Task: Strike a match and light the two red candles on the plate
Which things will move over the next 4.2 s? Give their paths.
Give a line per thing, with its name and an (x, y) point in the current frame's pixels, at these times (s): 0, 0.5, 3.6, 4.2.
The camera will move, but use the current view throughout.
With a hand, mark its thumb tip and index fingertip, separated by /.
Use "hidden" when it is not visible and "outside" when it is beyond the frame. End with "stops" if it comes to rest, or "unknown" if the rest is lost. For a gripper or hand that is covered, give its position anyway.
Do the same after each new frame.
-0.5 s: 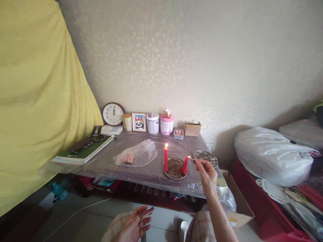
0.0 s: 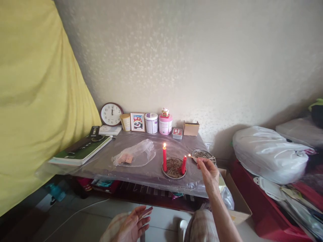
wooden matchstick: (194, 158) (230, 152) hidden hidden
small matchbox: (145, 212) (148, 211) (156, 212) (160, 214)
left hand: (139, 214)/(144, 208) (139, 215)/(144, 208) (151, 216)/(154, 209) (153, 218)/(156, 211)
right hand: (198, 158)/(198, 160) (249, 151)/(247, 159) (161, 211)/(159, 214) (154, 219)/(157, 213)

